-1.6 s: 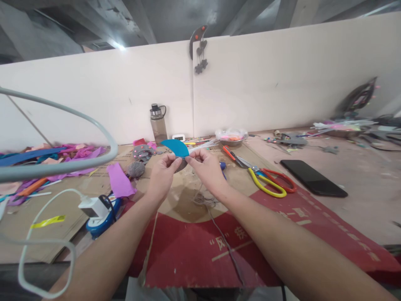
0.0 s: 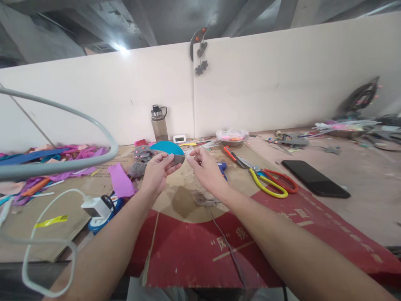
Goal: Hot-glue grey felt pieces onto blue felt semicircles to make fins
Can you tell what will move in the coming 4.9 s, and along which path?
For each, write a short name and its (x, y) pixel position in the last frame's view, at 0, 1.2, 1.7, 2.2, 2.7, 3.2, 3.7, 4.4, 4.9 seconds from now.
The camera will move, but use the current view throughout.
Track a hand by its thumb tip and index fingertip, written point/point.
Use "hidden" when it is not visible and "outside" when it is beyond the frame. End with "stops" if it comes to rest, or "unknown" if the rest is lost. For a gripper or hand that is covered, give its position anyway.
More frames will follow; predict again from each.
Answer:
blue crescent piece with grey-wrapped end: (168, 150) (158, 145) (158, 145) (162, 147) (164, 148) (164, 147) (163, 147) (160, 146) (160, 146)
blue hot glue gun: (222, 169) hidden (209, 148) (199, 152) (196, 154) (196, 154) (197, 154) stops
left hand: (175, 155)/(170, 158) (167, 152)/(163, 154) (167, 152)/(164, 154) (170, 154)/(167, 156) (173, 155)/(170, 158) (173, 155)/(170, 158) (172, 155)/(168, 157) (169, 153)/(167, 155) (168, 152)/(166, 156)

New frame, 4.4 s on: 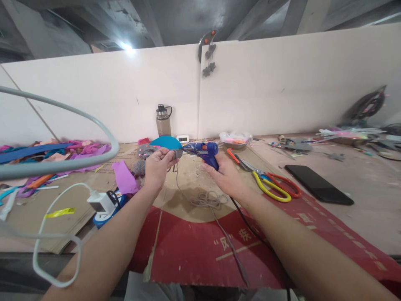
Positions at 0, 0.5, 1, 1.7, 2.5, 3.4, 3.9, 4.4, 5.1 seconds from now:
blue crescent piece with grey-wrapped end: (167, 144) (166, 144) (168, 144) (175, 149) (179, 148) stops
blue hot glue gun: (207, 151) (208, 150) (209, 154) (226, 165) stops
loose grey yarn: (207, 200) (207, 200) (207, 200) (209, 199) (216, 198) stops
left hand: (175, 151)/(173, 154) (174, 151)/(171, 154) (175, 151)/(171, 153) (179, 155)/(178, 158) (186, 157)/(182, 159) (184, 156)/(178, 159) (185, 156)/(177, 158) (184, 156)/(177, 158) (183, 154)/(181, 155)
right hand: (204, 163)/(200, 153) (205, 162)/(201, 152) (207, 162)/(208, 161) (181, 163)/(187, 158) (199, 156)/(201, 161) (200, 152)/(198, 160) (199, 152)/(196, 156) (197, 153)/(196, 158) (197, 153)/(197, 159)

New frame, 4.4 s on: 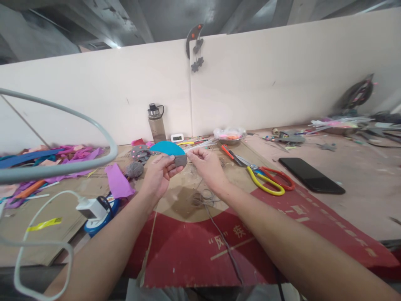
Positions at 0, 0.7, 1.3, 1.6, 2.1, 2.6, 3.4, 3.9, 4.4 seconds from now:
blue crescent piece with grey-wrapped end: (170, 150) (170, 149) (175, 150) (179, 152) (181, 150) (190, 148) (181, 147) (150, 138) (141, 133)
left hand: (175, 157)/(169, 158) (174, 155)/(172, 155) (176, 155)/(175, 157) (179, 157)/(176, 160) (182, 160)/(180, 156) (185, 160)/(182, 156) (170, 154)/(168, 155) (141, 147)/(137, 151) (136, 145)/(133, 150)
right hand: (188, 152)/(187, 158) (188, 152)/(189, 159) (186, 154)/(186, 159) (184, 157)/(186, 162) (184, 157)/(186, 161) (185, 157)/(186, 161) (184, 162)/(181, 164) (191, 151)/(190, 159) (187, 181)/(189, 191)

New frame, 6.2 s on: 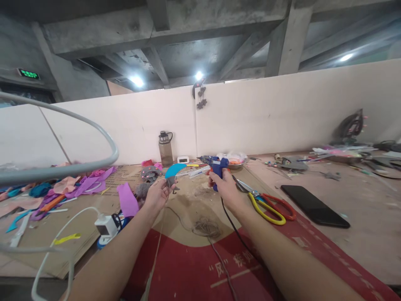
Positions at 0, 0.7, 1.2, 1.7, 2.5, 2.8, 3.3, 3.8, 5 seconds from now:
blue crescent piece with grey-wrapped end: (174, 171) (180, 171) stops
blue hot glue gun: (217, 167) (197, 177) (197, 179) (197, 180) (197, 181) (198, 180) (200, 178) (201, 178) (206, 185)
left hand: (167, 180)/(168, 177) (172, 177)/(170, 181) stops
right hand: (211, 173)/(211, 171) (195, 187)/(192, 183) (194, 188)/(193, 183) (195, 189)/(193, 184) (195, 189)/(192, 182) (196, 188)/(195, 188) (197, 187)/(195, 181) (198, 186)/(197, 182) (205, 188)/(209, 195)

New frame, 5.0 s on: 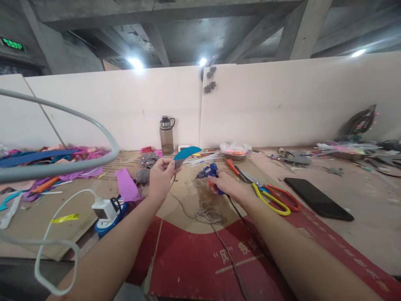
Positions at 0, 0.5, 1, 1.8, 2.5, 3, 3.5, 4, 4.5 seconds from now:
blue crescent piece with grey-wrapped end: (185, 154) (194, 162) (197, 159) (200, 161) (200, 160) (202, 159) (202, 160) (197, 163) (193, 165)
blue hot glue gun: (211, 173) (221, 179) stops
left hand: (176, 160)/(175, 162) (184, 168)/(185, 167) (185, 165)/(184, 167) (189, 167)/(185, 170) (187, 168)/(189, 165) (188, 165)/(188, 164) (189, 166)/(191, 165) (199, 176)/(200, 172) (198, 175)/(199, 178)
right hand: (209, 176)/(212, 183) (189, 175)/(194, 167) (198, 168)/(198, 171) (203, 164)/(202, 171) (201, 166)/(202, 172) (204, 165)/(205, 170) (200, 168)/(202, 173) (200, 170)/(199, 173) (200, 171)/(195, 173)

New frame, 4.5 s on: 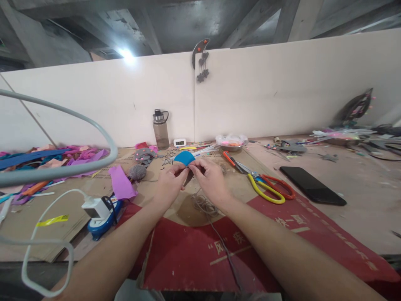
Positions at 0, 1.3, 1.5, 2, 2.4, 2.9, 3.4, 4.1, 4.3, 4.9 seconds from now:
blue crescent piece with grey-wrapped end: (185, 159) (150, 153) (150, 152) (156, 149) (156, 149) (162, 150) stops
blue hot glue gun: (213, 172) (213, 172) (213, 172) (207, 173) (212, 161) (200, 154) stops
loose grey yarn: (205, 203) (205, 204) (201, 208) (196, 213) stops
left hand: (190, 169)/(192, 172) (154, 154)/(152, 155) (153, 153)/(151, 155) (161, 152)/(158, 156) (163, 152)/(159, 156) (168, 154)/(166, 158) (170, 155)/(169, 158) stops
right hand: (192, 165)/(188, 167) (186, 184)/(184, 191) (191, 191)/(191, 201) (206, 177)/(213, 179) (210, 169)/(212, 169) (197, 167)/(194, 163) stops

